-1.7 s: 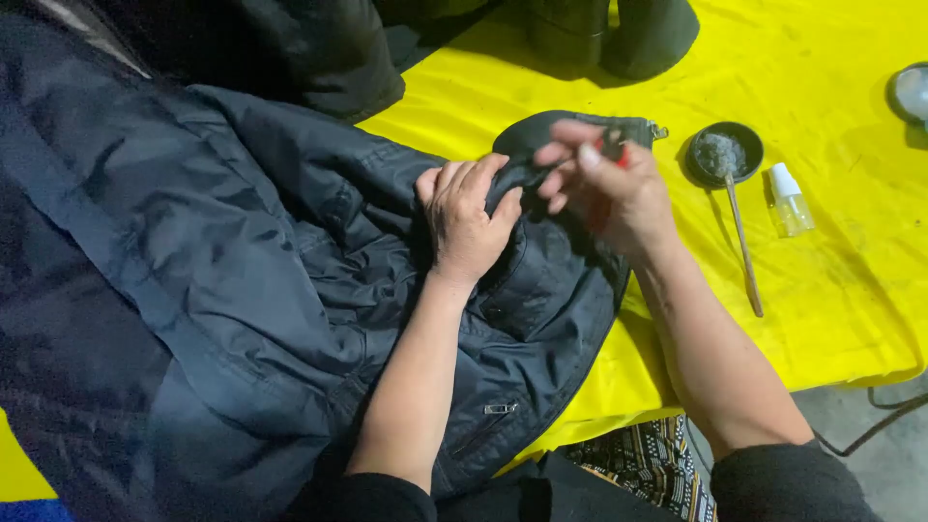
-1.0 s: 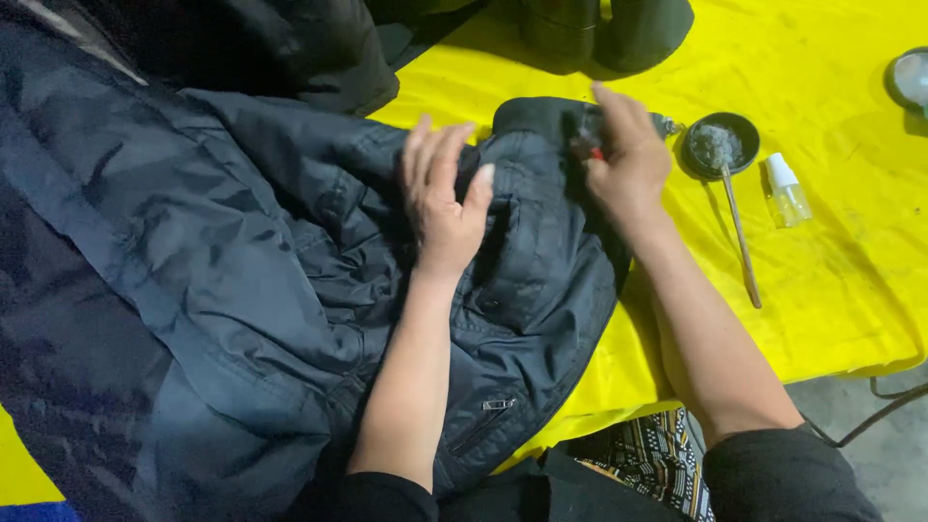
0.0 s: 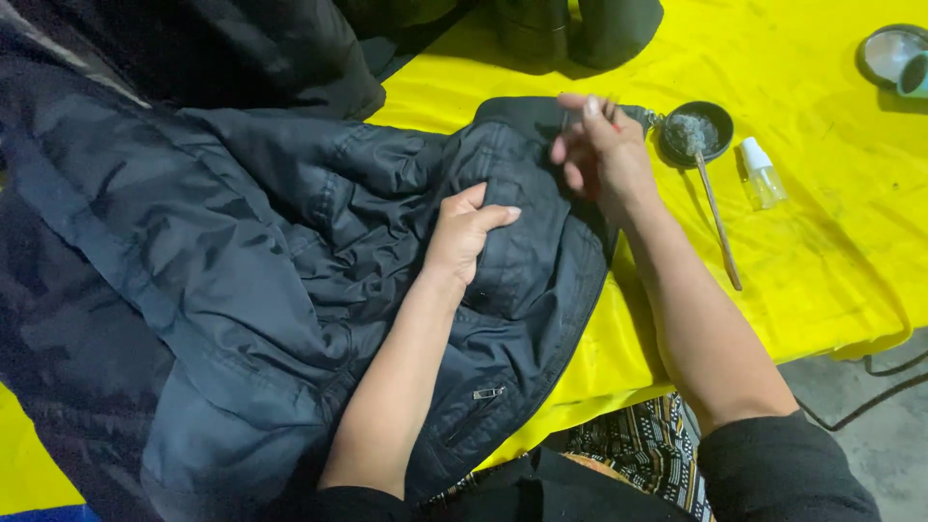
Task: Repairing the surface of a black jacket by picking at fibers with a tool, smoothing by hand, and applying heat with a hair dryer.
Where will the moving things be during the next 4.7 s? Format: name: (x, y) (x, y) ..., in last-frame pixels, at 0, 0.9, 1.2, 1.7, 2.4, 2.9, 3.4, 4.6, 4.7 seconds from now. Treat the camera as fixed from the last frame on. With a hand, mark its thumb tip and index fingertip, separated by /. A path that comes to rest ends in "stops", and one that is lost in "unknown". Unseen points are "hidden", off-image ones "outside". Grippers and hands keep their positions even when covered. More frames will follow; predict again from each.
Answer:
black padded jacket: (268, 290) (265, 287) (262, 286) (269, 290) (274, 288) (275, 286) (276, 288) (281, 299) (286, 297)
red-handled thread snips: (590, 154) (523, 186) (522, 185) (546, 183) (563, 149) (548, 176) (545, 170) (574, 180) (538, 225)
left hand: (516, 213)/(511, 198) (495, 243)/(494, 203) (490, 251)/(488, 210) (489, 250)/(486, 211) (523, 234)/(521, 219) (509, 236)/(506, 214) (506, 240)/(505, 216) (527, 294)/(499, 231) (546, 316)/(502, 253)
right hand: (591, 99)/(566, 96) (513, 204)/(505, 169) (512, 202)/(502, 169) (535, 158)/(514, 159) (558, 136)/(548, 126) (531, 195)/(526, 159) (535, 186)/(529, 155) (559, 172)/(557, 154) (541, 238)/(532, 229)

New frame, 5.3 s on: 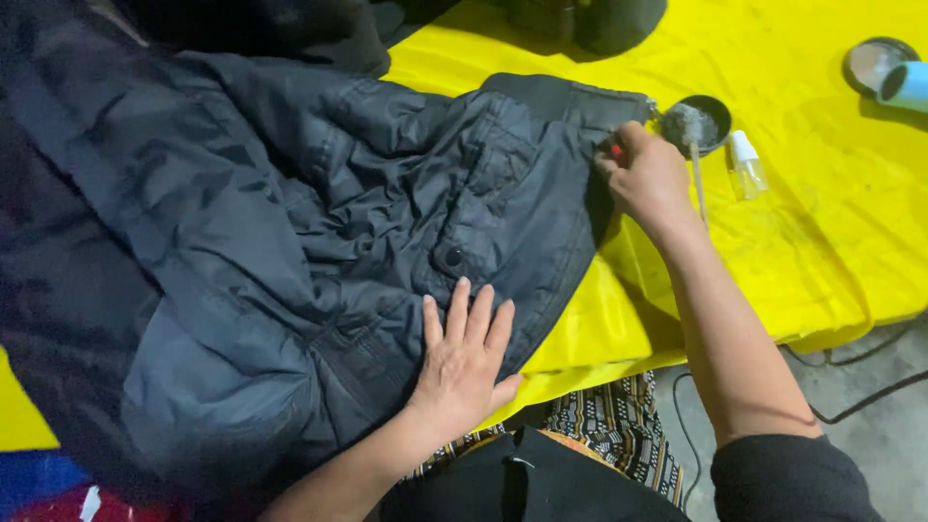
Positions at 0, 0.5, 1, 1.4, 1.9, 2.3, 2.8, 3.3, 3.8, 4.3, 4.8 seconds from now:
black padded jacket: (276, 249) (296, 256) (303, 257) (268, 203) (263, 201) (250, 211) (263, 214) (269, 231) (268, 232) (270, 227) (279, 223)
red-handled thread snips: (615, 149) (504, 60) (497, 101) (502, 99) (526, 131) (531, 199) (555, 235) (560, 211) (606, 236) (575, 201) (550, 233)
left hand: (516, 380)/(507, 306) (348, 161)/(327, 82) (345, 172)/(316, 125) (219, 56)/outside (465, 254)/(462, 181) (506, 303)/(491, 247) (466, 321)/(460, 302) (595, 362)/(589, 302) (499, 242)/(512, 218) (481, 251)/(517, 219) (483, 248)/(512, 211)
right hand: (608, 163)/(621, 155) (499, 80)/(496, 61) (509, 125)/(494, 97) (499, 101)/(500, 64) (534, 135)/(516, 105) (530, 207)/(520, 197) (540, 259)/(529, 206) (531, 212)/(535, 208) (567, 243)/(562, 229) (555, 222)/(562, 164) (535, 246)/(535, 203)

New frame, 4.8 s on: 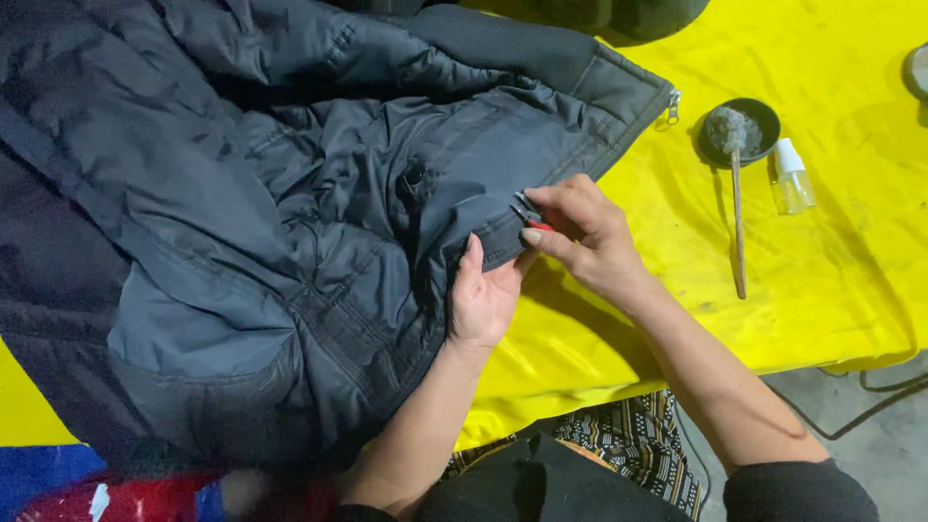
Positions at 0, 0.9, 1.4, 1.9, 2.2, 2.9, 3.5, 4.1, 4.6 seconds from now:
black padded jacket: (268, 210) (271, 212) (271, 208) (276, 204) (275, 208) (277, 210) (284, 208) stops
red-handled thread snips: (538, 223) (601, 186) (582, 198) (560, 199) (554, 201) (570, 203) (629, 158) (609, 185) (577, 199)
left hand: (472, 239)/(503, 202) (483, 240)/(511, 206) (567, 230)/(550, 209) (512, 204)/(521, 182) (509, 205)/(524, 183) (510, 210)/(533, 199) (497, 203)/(523, 180) (522, 193)/(557, 174) (515, 193)/(542, 168)
right hand: (523, 237)/(523, 193) (601, 152)/(593, 142) (567, 185)/(571, 160) (547, 212)/(549, 163) (548, 211)/(548, 175) (565, 212)/(547, 195) (587, 170)/(611, 135) (579, 196)/(583, 148) (566, 208)/(565, 168)

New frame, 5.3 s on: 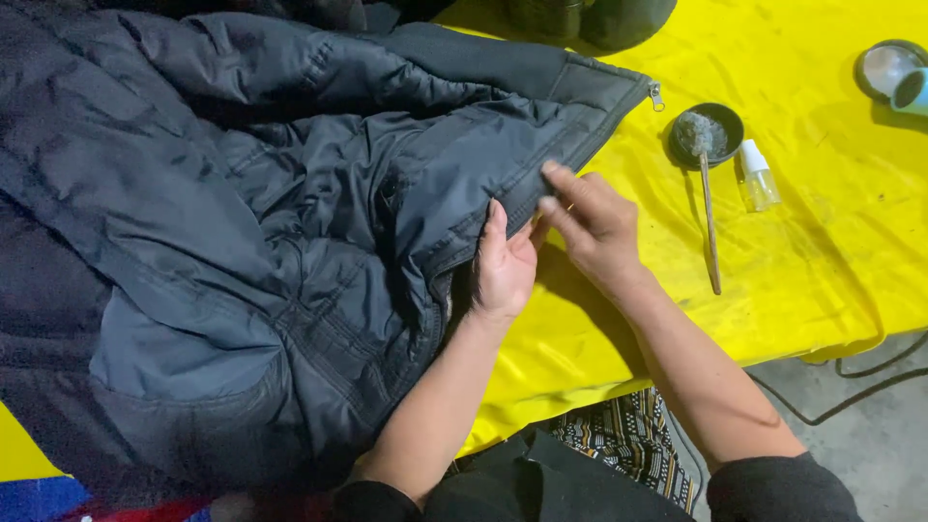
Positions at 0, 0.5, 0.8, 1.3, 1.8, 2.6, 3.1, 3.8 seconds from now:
black padded jacket: (258, 225) (255, 226) (253, 229) (241, 236) (231, 249) (226, 255) (250, 239) (248, 232)
red-handled thread snips: (564, 200) (562, 191) (580, 182) (594, 162) (576, 112) (509, 97) (470, 99) (381, 57)
left hand: (493, 203)/(522, 179) (491, 207)/(522, 178) (493, 205)/(522, 180) (552, 253)/(559, 227) (417, 385)/(383, 330) (395, 387)/(391, 375) (403, 274)/(367, 198) (402, 280)/(366, 199)
right hand: (544, 205)/(546, 169) (556, 202)/(557, 167) (589, 175)/(577, 147) (589, 157)/(585, 143) (554, 135)/(549, 91) (487, 107)/(484, 87) (453, 118)/(443, 102) (374, 75)/(352, 66)

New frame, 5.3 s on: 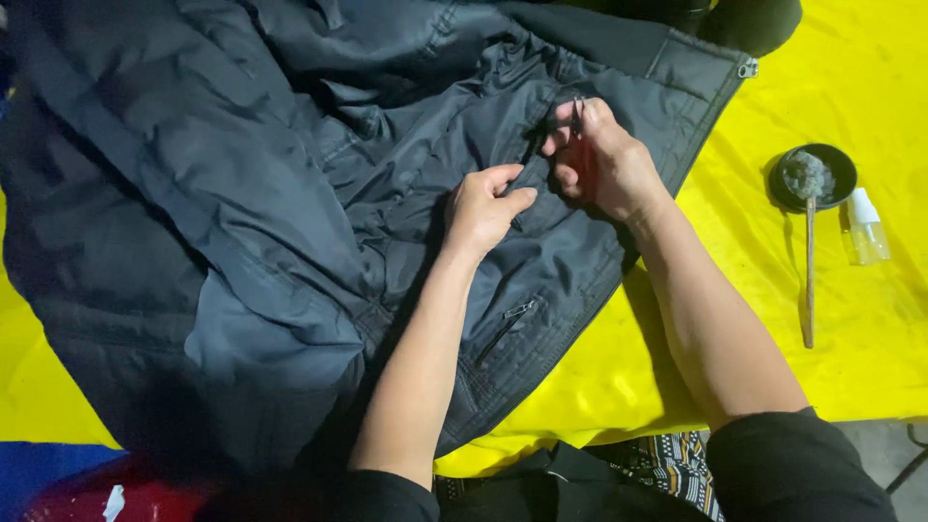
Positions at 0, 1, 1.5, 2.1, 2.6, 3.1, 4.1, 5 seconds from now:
red-handled thread snips: (579, 133) (534, 171) (541, 165) (582, 142) (573, 164) (576, 156) (564, 156) (581, 148)
left hand: (530, 197)/(515, 173) (529, 192)/(518, 168) (528, 200)/(517, 176) (502, 183)/(488, 155) (530, 197)/(499, 164) (514, 175)/(504, 182) (522, 185)/(483, 130) (512, 173)/(507, 170)
right hand: (594, 108)/(567, 114) (529, 193)/(531, 161) (538, 176)/(538, 158) (538, 162)/(551, 118) (548, 174)/(550, 159) (549, 171)/(558, 144) (555, 167)/(559, 166) (546, 171)/(566, 113)

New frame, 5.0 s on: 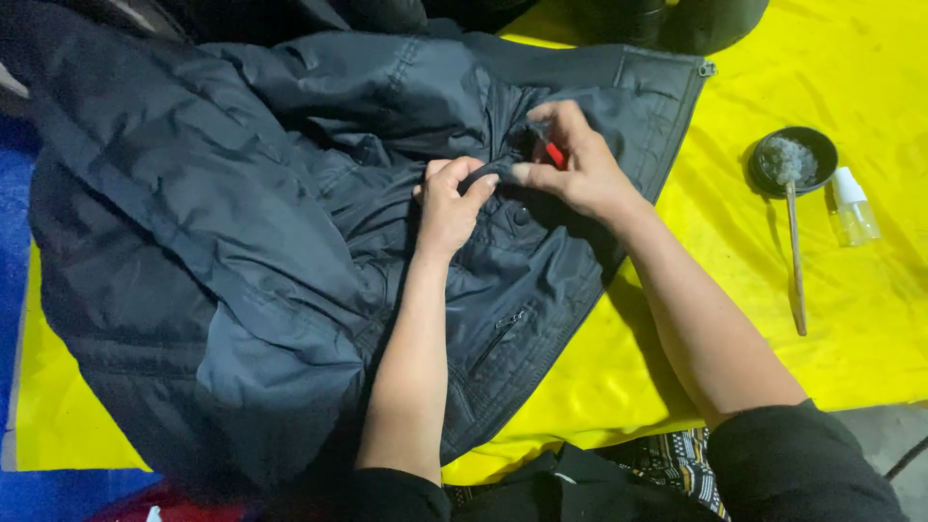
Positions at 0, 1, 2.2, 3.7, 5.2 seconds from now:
red-handled thread snips: (551, 151) (506, 170) (565, 139) (524, 155) (614, 135)
left hand: (493, 180)/(488, 178) (492, 183)/(488, 177) (509, 183)/(464, 136) (511, 169)/(505, 151) (534, 259)/(505, 209)
right hand: (520, 176)/(534, 120) (498, 184)/(494, 154) (553, 145)/(558, 135) (515, 171)/(518, 139) (603, 130)/(618, 112)

